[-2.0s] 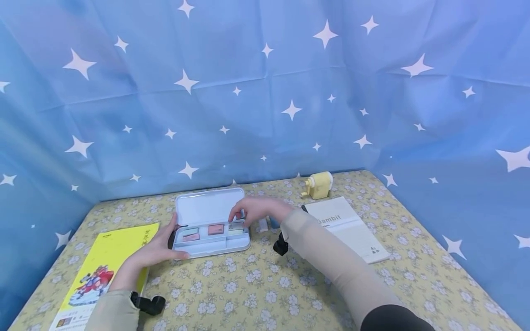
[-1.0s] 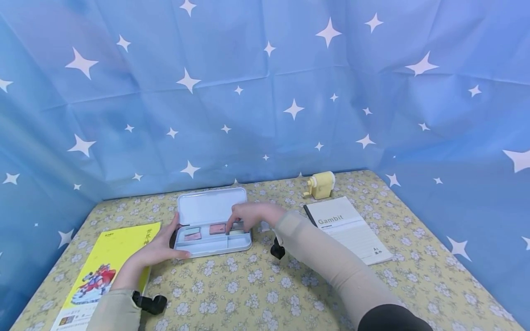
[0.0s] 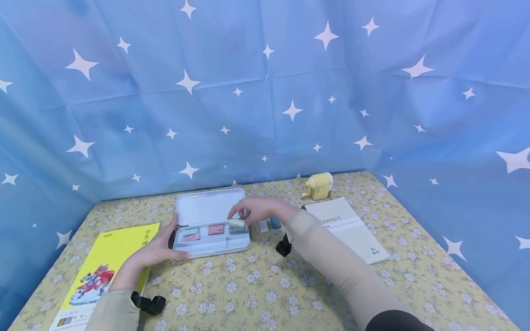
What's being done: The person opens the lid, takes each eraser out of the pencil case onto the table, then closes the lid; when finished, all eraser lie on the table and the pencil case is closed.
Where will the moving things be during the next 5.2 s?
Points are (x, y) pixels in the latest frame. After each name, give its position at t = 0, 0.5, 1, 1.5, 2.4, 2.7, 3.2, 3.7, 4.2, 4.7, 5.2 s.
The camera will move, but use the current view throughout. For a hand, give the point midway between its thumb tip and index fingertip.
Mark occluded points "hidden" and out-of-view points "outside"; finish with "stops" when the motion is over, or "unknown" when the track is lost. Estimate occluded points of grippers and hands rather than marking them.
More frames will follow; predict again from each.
pale green eraser: (237, 223) (244, 218) (254, 220) (263, 226) (267, 241) stops
right hand: (242, 222) (250, 217) (260, 220) (271, 229) (273, 243) (273, 244) (273, 244) (273, 244) (268, 234) (247, 220) (238, 224)

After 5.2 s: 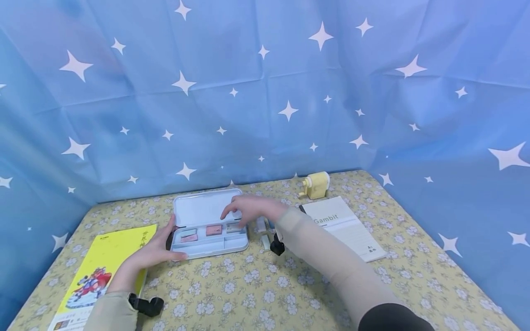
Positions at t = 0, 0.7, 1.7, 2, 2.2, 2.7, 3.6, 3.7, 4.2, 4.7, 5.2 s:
light grey eraser: (234, 228) (233, 228) (233, 227) (232, 227) (232, 228) (233, 222) (255, 223) (259, 225) (272, 224) (277, 229) (277, 234)
right hand: (236, 224) (239, 227) (239, 228) (239, 228) (238, 228) (239, 222) (260, 225) (263, 225) (276, 226) (281, 232) (281, 236)

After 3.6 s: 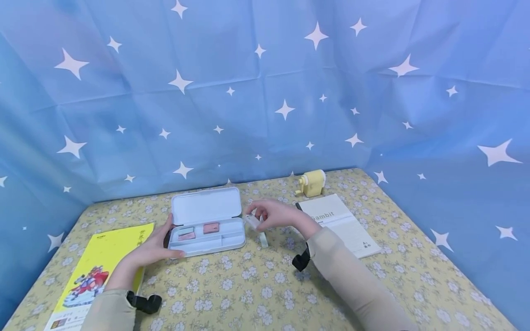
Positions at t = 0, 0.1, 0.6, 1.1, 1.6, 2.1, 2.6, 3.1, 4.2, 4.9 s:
light grey eraser: (252, 221) (256, 222) (269, 222) (274, 226) (274, 231) (275, 234) stops
right hand: (257, 222) (260, 223) (273, 223) (278, 229) (278, 234) (279, 236) (280, 237) (277, 233) (223, 220) (215, 227)

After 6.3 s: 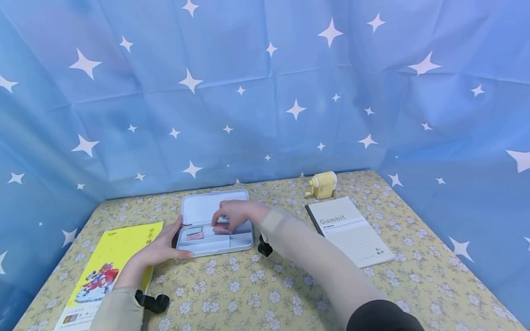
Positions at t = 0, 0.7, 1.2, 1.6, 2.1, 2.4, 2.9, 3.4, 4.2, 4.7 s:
salmon pink eraser: (221, 228) (233, 224) (243, 228) (258, 231) (273, 231) (281, 229) (292, 230) (299, 233) stops
right hand: (227, 230) (238, 226) (246, 229) (259, 231) (276, 233) (285, 232) (295, 232) (304, 236) stops

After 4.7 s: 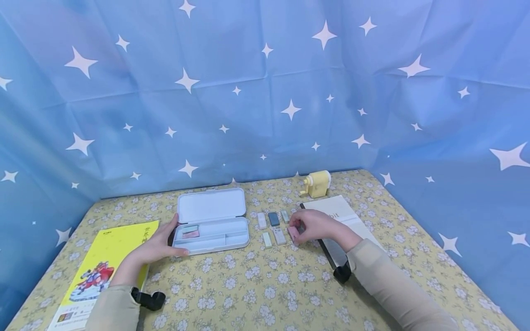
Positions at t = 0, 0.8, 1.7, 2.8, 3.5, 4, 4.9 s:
light pink eraser: (191, 234) (191, 234) (191, 234) (190, 234) (190, 234) (193, 233) (221, 213)
right hand: (298, 235) (263, 220) (205, 225) (196, 234) (193, 237) (197, 233) (224, 214)

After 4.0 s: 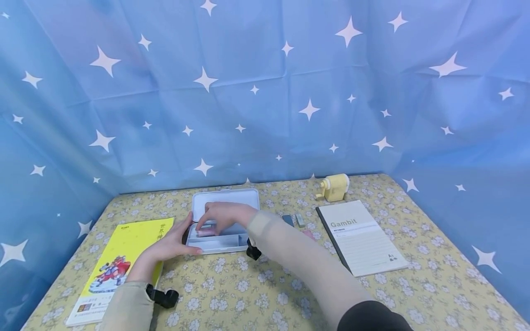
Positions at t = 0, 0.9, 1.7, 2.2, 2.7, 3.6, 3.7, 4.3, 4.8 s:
light pink eraser: (207, 233) (235, 214) (273, 208) (298, 205) (309, 208) (311, 215) stops
right hand: (211, 233) (239, 215) (277, 210) (303, 207) (315, 210) (317, 217) (316, 217) (316, 218) (316, 212)

